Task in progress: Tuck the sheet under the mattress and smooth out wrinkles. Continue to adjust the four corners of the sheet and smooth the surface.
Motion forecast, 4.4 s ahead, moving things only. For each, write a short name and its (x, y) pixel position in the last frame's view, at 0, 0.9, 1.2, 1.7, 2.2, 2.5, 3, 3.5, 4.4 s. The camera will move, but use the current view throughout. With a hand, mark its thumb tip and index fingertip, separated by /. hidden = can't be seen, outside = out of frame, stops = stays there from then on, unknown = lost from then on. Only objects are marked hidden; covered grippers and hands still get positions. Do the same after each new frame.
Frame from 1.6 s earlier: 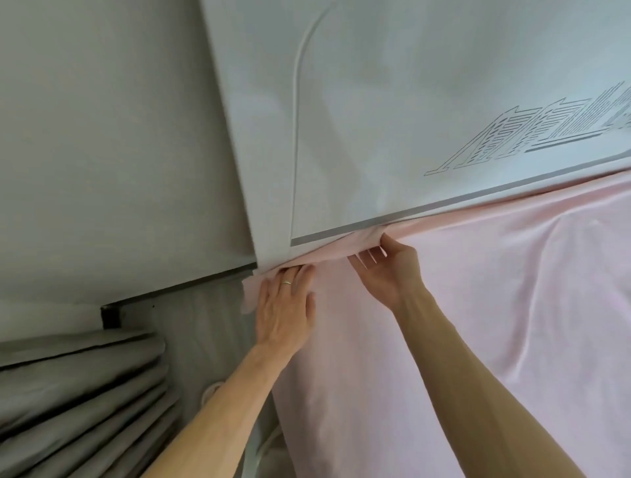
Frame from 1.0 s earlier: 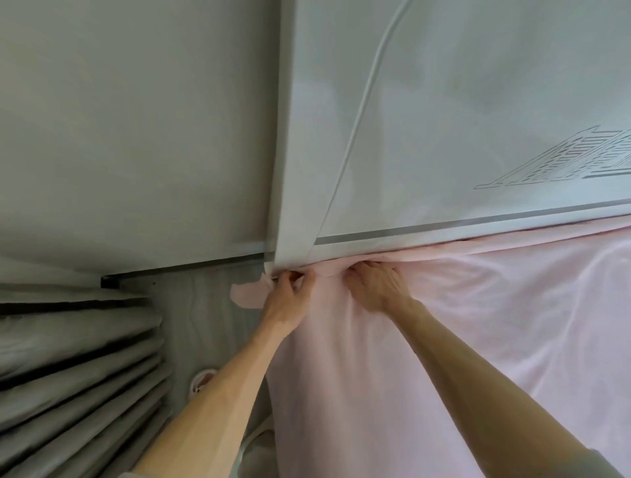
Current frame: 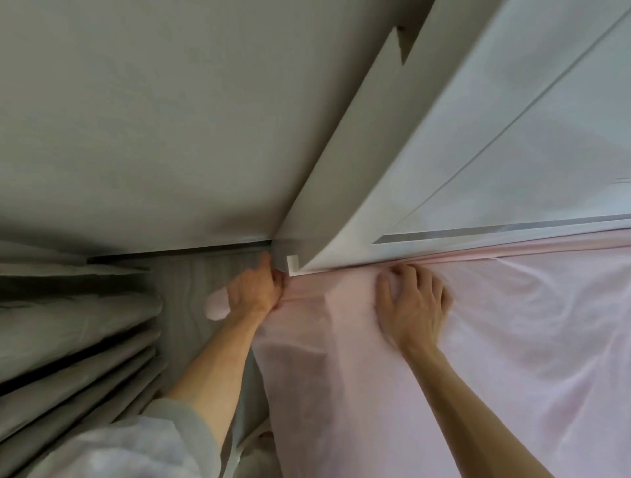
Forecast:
pink bed sheet: (478, 355) (455, 341) (444, 334) (559, 403) (550, 402) (550, 402) (565, 406) (563, 408) (551, 385)
left hand: (275, 268)/(268, 269) (270, 277)/(269, 271) (271, 272)/(271, 275) (287, 283)/(281, 277) (496, 338)/(510, 306) (543, 314)/(554, 288) (569, 257)/(564, 248) (585, 246)/(584, 243) (611, 233)/(605, 234)
right hand: (387, 277)/(395, 276) (389, 273)/(386, 273) (391, 274)/(389, 272) (402, 310)/(419, 280) (490, 381)/(506, 361) (570, 363)/(586, 361) (558, 346)/(575, 353) (584, 334)/(598, 343) (583, 325)/(593, 327)

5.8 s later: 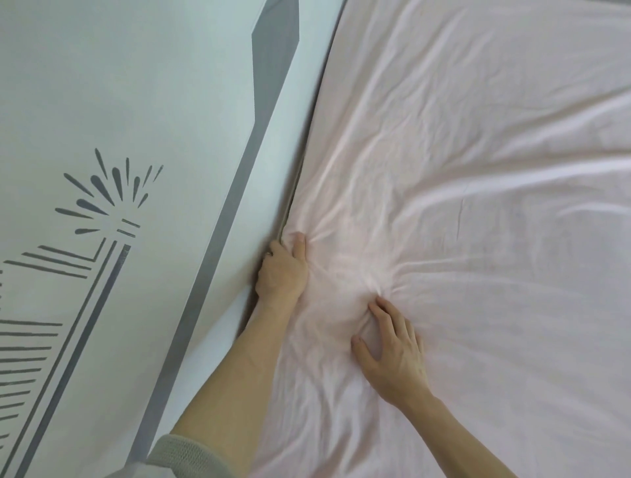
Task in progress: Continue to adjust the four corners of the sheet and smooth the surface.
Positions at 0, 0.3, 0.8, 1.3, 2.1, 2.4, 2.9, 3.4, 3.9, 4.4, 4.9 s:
pink bed sheet: (468, 232) (454, 235) (468, 204) (466, 184) (471, 188) (458, 222) (463, 308) (483, 365) (502, 415) (491, 375) (472, 287)
left hand: (296, 237)/(278, 249) (347, 272)/(347, 241) (344, 209)/(339, 179) (337, 132)/(324, 112) (366, 219)/(362, 188) (330, 193)/(318, 166) (345, 394)/(339, 348) outside outside (310, 460)/(309, 411) (323, 303)/(316, 267)
right hand: (355, 339)/(369, 302) (375, 305)/(388, 281) (382, 225)/(402, 195) (396, 198)/(415, 173) (406, 163)/(424, 143) (402, 227)/(424, 202) (354, 411)/(387, 356) outside outside outside/(437, 446) (368, 367)/(389, 329)

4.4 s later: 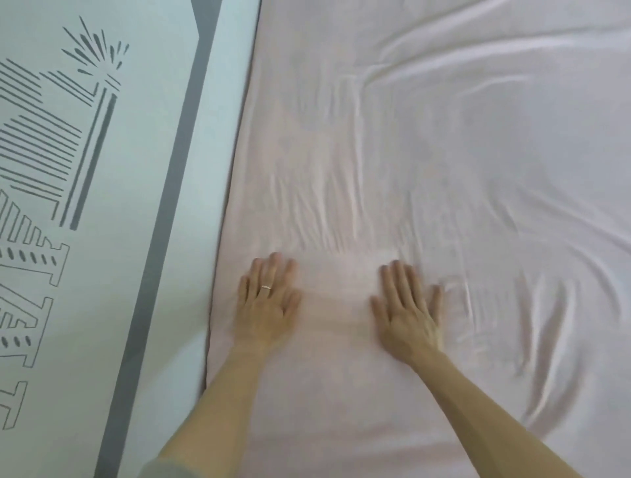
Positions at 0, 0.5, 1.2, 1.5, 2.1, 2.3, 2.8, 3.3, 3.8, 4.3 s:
pink bed sheet: (434, 227) (405, 158) (436, 219) (452, 251) (483, 299) (442, 317) (388, 357) (338, 370) (315, 355) (308, 346)
left hand: (292, 295)/(287, 266) (285, 185)/(277, 163) (255, 279)/(233, 263) (296, 356)/(272, 317) (238, 477)/(203, 454) outside/(306, 439) outside outside outside (222, 477)/(230, 465)
right hand: (379, 298)/(387, 267) (326, 221)/(340, 193) (380, 299)/(417, 267) (415, 400)/(476, 354) outside/(476, 450) outside/(374, 427) outside outside/(217, 474) outside/(202, 470) outside/(192, 471)

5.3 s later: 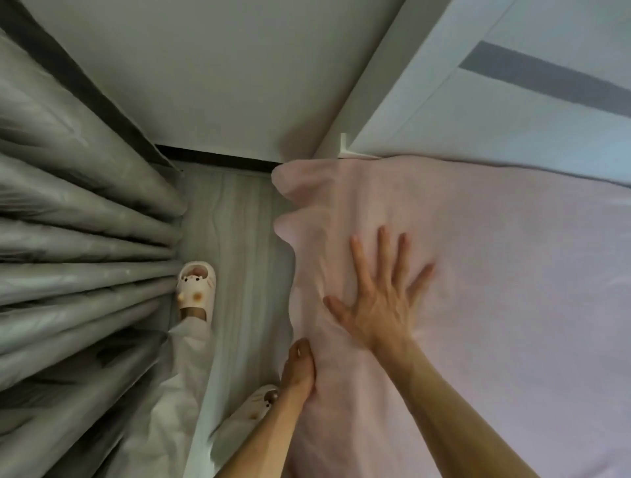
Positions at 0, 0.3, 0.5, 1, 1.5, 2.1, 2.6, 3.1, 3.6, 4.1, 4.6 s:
pink bed sheet: (473, 310) (467, 339) (468, 365) (525, 477) outside outside outside outside outside outside (604, 473)
left hand: (303, 337)/(306, 343) (307, 399)/(310, 419) (311, 432)/(307, 448) outside outside outside outside outside outside (481, 412)/(496, 375) (511, 407)/(531, 374)
right hand: (327, 295)/(362, 237) (332, 393)/(358, 338) (338, 435)/(361, 385) outside outside outside outside outside outside (509, 476)/(542, 456) (531, 440)/(568, 431)

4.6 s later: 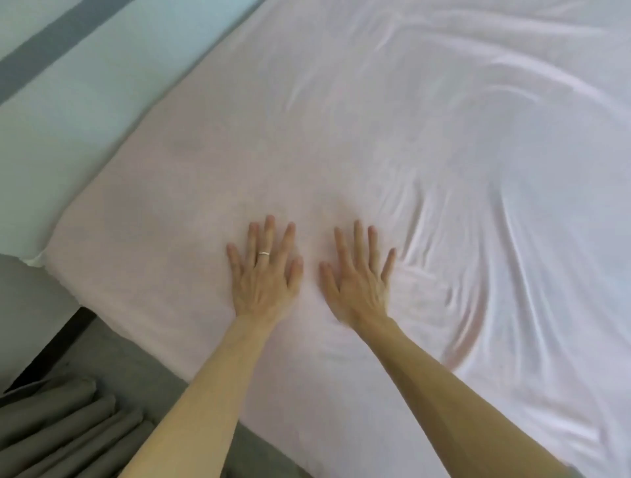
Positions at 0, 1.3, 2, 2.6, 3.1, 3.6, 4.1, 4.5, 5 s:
pink bed sheet: (394, 217) (625, 345) outside outside outside outside outside outside outside
left hand: (293, 262)/(284, 227) outside/(577, 440) outside outside outside outside outside outside outside
right hand: (324, 263)/(341, 227) (607, 450)/(621, 406) outside outside outside outside outside outside outside

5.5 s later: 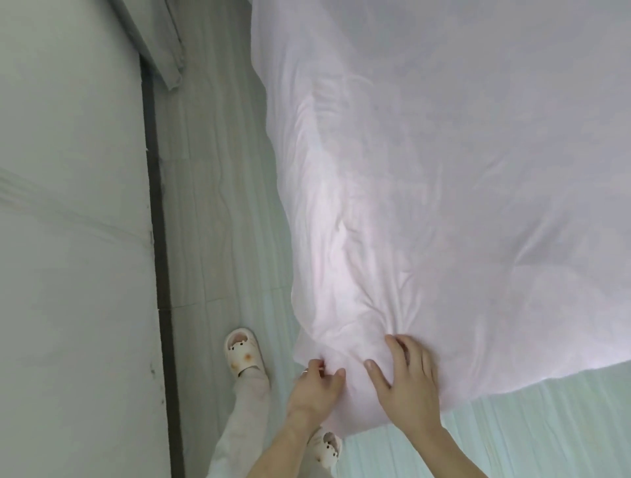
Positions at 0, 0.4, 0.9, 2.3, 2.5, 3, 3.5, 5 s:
pink bed sheet: (449, 187) (479, 225) (475, 241) (567, 185) (564, 175) (502, 55) (455, 29) (517, 152)
left hand: (341, 367)/(326, 364) (330, 402)/(322, 415) (343, 434)/(330, 413) (393, 342)/(390, 317) (406, 279)/(397, 273) (388, 96)/(392, 74) (379, 61)/(373, 35) (475, 222)/(478, 198)
right hand: (372, 360)/(387, 340) (400, 381)/(404, 391) (391, 412)/(391, 425) (454, 359)/(474, 340) (455, 338)/(471, 333) (445, 124)/(451, 123) (455, 122)/(479, 121) (509, 219)/(521, 206)

